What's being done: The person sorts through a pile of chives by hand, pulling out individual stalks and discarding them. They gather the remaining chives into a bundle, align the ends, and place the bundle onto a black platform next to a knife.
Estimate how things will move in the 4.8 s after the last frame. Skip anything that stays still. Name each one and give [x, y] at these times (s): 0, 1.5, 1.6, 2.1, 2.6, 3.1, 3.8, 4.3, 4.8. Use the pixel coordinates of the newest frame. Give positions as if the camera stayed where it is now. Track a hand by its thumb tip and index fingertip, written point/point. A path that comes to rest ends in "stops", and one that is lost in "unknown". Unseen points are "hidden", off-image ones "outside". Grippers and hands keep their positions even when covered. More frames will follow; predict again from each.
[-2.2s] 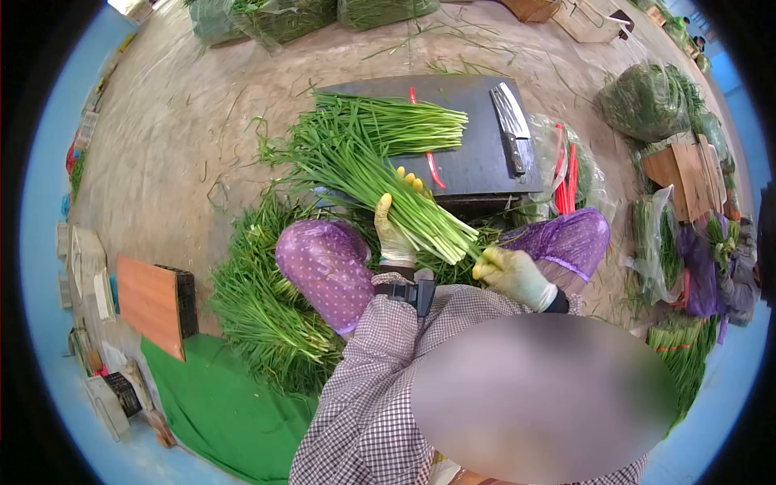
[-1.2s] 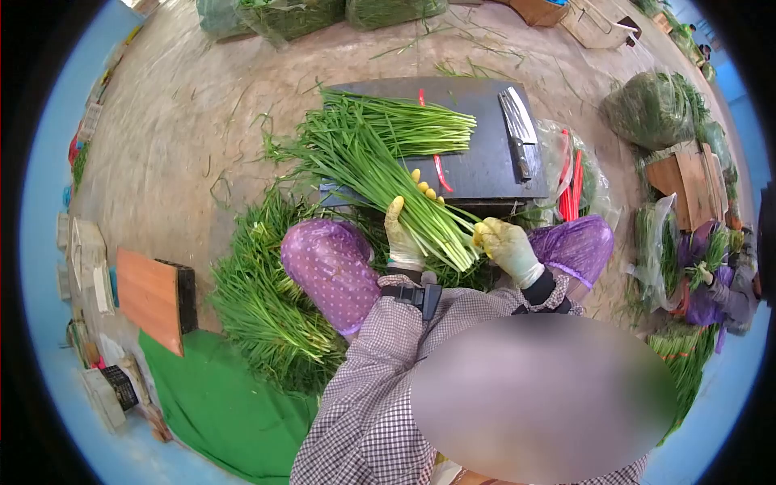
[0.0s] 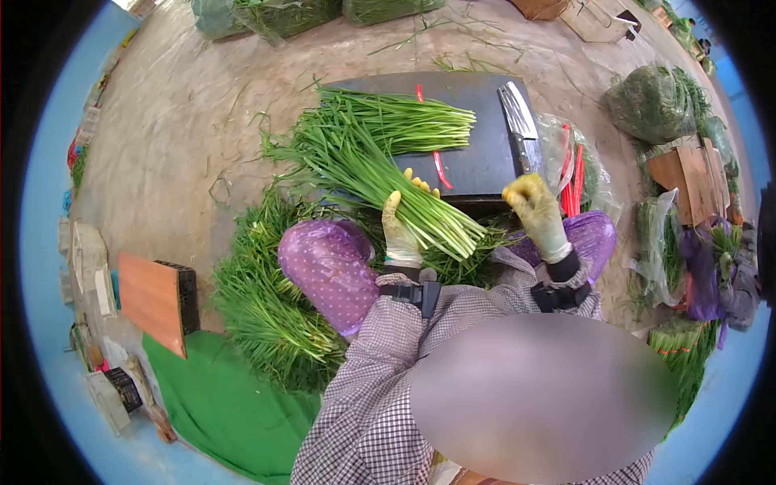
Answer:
bunch of green chives: [373, 182] [367, 175] [367, 178] [362, 180] [367, 182] [390, 166] [422, 174] [461, 152] [412, 136]
brown rag: hidden hidden hidden hidden hidden [585, 268] [585, 268] [621, 279] [471, 215]
left hand: [397, 192]/[411, 173] [406, 189]/[411, 181] [405, 189]/[412, 180] [398, 189]/[406, 184] [397, 191]/[400, 167] [430, 185]/[426, 155] [442, 167]/[423, 147] [476, 154]/[464, 128] [466, 178]/[465, 144]
right hand: [507, 197]/[511, 193] [450, 226]/[456, 223] [452, 224]/[458, 220] [437, 240]/[445, 238] [471, 235]/[491, 188] [456, 239]/[460, 195] [576, 272]/[595, 264] [631, 279]/[635, 275] [480, 237]/[487, 209]

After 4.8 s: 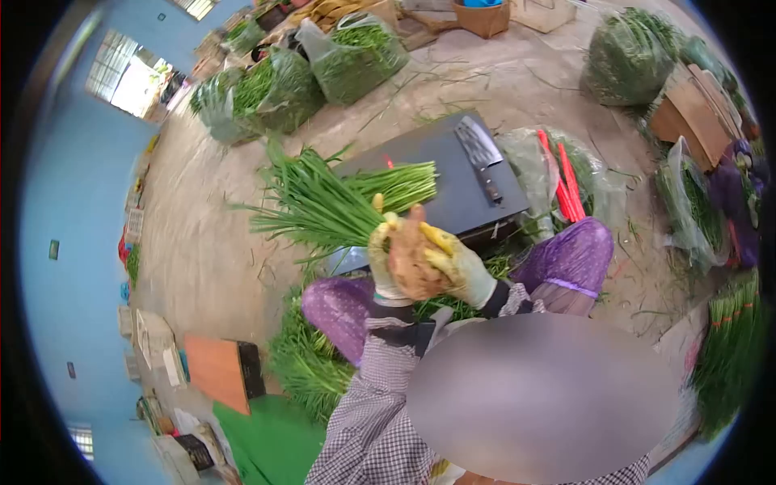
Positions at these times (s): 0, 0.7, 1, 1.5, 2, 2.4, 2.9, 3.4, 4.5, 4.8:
bunch of green chives: [339, 215] [304, 248] [322, 234] [319, 247] [322, 255] [324, 255] [314, 259] stops
brown rag: [412, 257] [616, 254] [598, 269] stops
left hand: [386, 231]/[389, 203] [321, 258]/[319, 216] [345, 249]/[348, 209] [333, 256]/[328, 216] [322, 263]/[316, 224] [325, 263]/[319, 223] [313, 269]/[306, 230] [315, 272]/[308, 232] [331, 273]/[317, 232] [328, 272]/[316, 234]
right hand: [427, 273]/[420, 249] [629, 241]/[641, 206] [420, 260]/[418, 253] [415, 265]/[412, 258] [401, 267]/[402, 254] [400, 257]/[405, 248] [393, 266]/[397, 260] [401, 268]/[403, 262] [394, 271]/[396, 268] [395, 259]/[400, 258]

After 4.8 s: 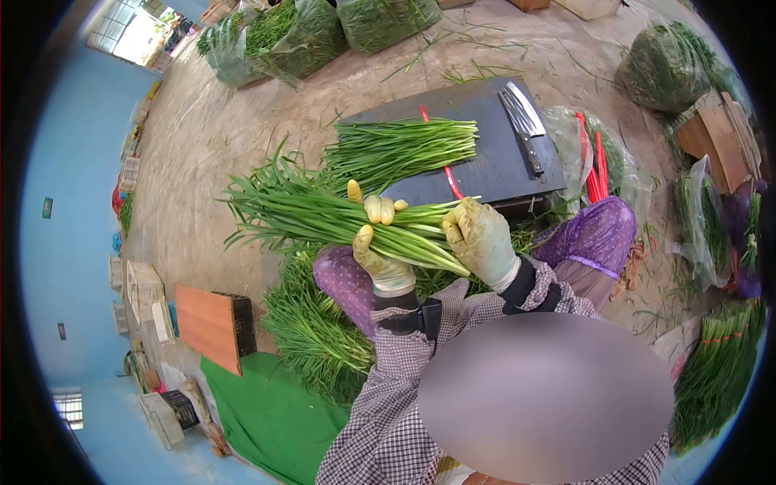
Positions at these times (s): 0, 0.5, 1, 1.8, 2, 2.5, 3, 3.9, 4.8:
bunch of green chives: [352, 222] [304, 237] [325, 214] [343, 207] [350, 199] [364, 167] [379, 170] [382, 170] [380, 163]
left hand: [369, 232]/[354, 185] [311, 242]/[290, 202] [362, 219]/[344, 172] [369, 216]/[357, 170] [388, 204]/[374, 165] [303, 177]/[316, 160] [431, 139]/[415, 121] [433, 148]/[411, 126] [435, 151]/[410, 127]
right hand: [447, 224]/[451, 224] [543, 264]/[548, 261] [405, 246]/[399, 174] [471, 201]/[478, 197] [427, 237]/[428, 160] [441, 129]/[419, 116] [459, 144]/[445, 123] [430, 124]/[437, 122] [436, 106]/[437, 104]

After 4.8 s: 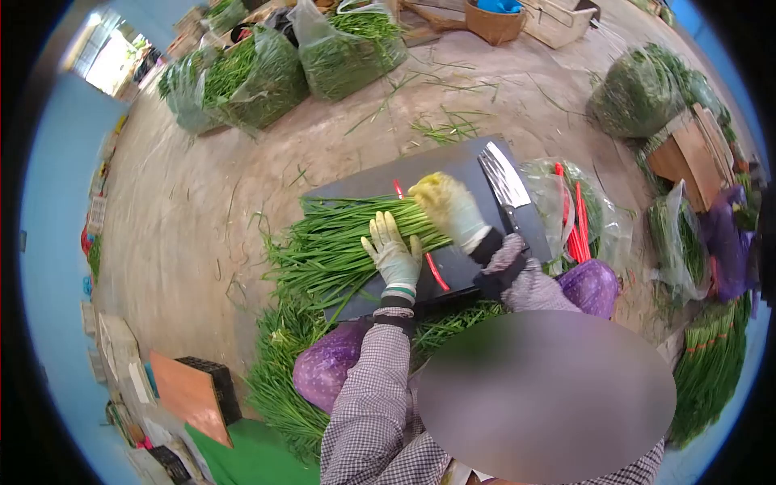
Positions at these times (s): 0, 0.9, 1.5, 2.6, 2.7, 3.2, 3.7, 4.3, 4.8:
handful of long chives: hidden hidden hidden hidden hidden [287, 428] [296, 411] [296, 408] [311, 388]
brown rag: hidden [613, 301] [577, 361] hidden hidden hidden hidden hidden hidden
left hand: [413, 237]/[385, 213] [424, 275]/[410, 252] [460, 268]/[444, 249] [308, 429]/[281, 409] [281, 466]/[261, 454] [322, 447]/[327, 437] [343, 438]/[345, 433] [370, 422]/[361, 419] [367, 424]/[364, 419]
right hand: [417, 197]/[418, 193] [590, 301]/[602, 295] [597, 328]/[596, 335] [614, 240]/[617, 229] [619, 211]/[617, 195] [308, 434]/[315, 409] [332, 423]/[319, 398] [338, 416]/[328, 395] [355, 402]/[334, 377]

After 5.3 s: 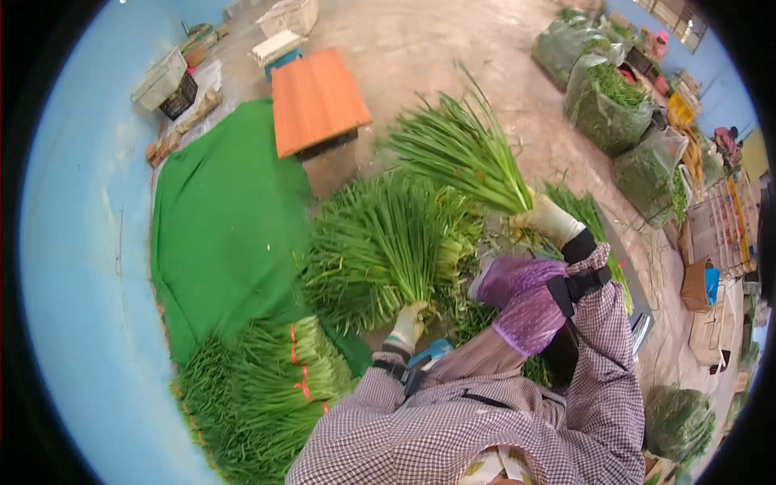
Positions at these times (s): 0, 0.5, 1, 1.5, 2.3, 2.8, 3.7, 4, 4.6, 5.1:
handful of long chives: [473, 158] [533, 172] [588, 233] [655, 292] [687, 344] [664, 372] [630, 333] [596, 312] [545, 261] [567, 270]
clump of loose chive leaves: hidden hidden hidden hidden hidden hidden [650, 352] [650, 352] [653, 357] [627, 335]
left hand: [424, 304]/[427, 301] [444, 289]/[432, 285] [599, 274]/[611, 263] [648, 334]/[649, 328] [658, 366]/[678, 345] [659, 339]/[675, 306] [658, 283]/[657, 288] [596, 220]/[596, 230] [539, 179]/[545, 192] [567, 194]/[566, 205]
right hand: [509, 220]/[505, 195] [566, 223]/[569, 184] [597, 331]/[631, 299] [638, 375]/[657, 364] [679, 344]/[702, 330] [682, 353]/[682, 340] [622, 351]/[600, 348] [589, 391]/[606, 349] [637, 372]/[636, 370] [609, 344]/[607, 348]

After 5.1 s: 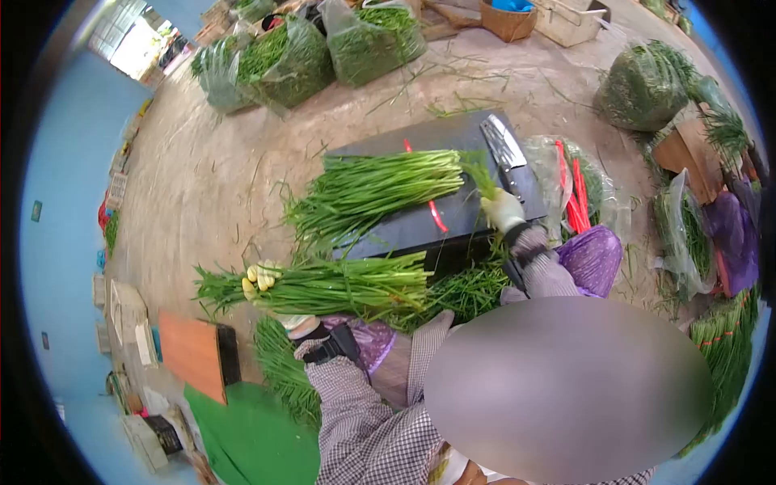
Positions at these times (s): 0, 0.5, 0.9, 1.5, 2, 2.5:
handful of long chives: [327, 286] [336, 288] [324, 302] [344, 314] [349, 319] [345, 326]
left hand: [245, 278]/[255, 282] [247, 287]/[259, 290] [239, 312]/[248, 315] [251, 321]/[258, 328] [260, 329]/[264, 334] [262, 333]/[267, 339]
right hand: [483, 199]/[490, 198] [419, 295]/[423, 271] [439, 270]/[447, 269] [425, 292]/[410, 286] [417, 289]/[404, 282] [492, 278]/[495, 282]

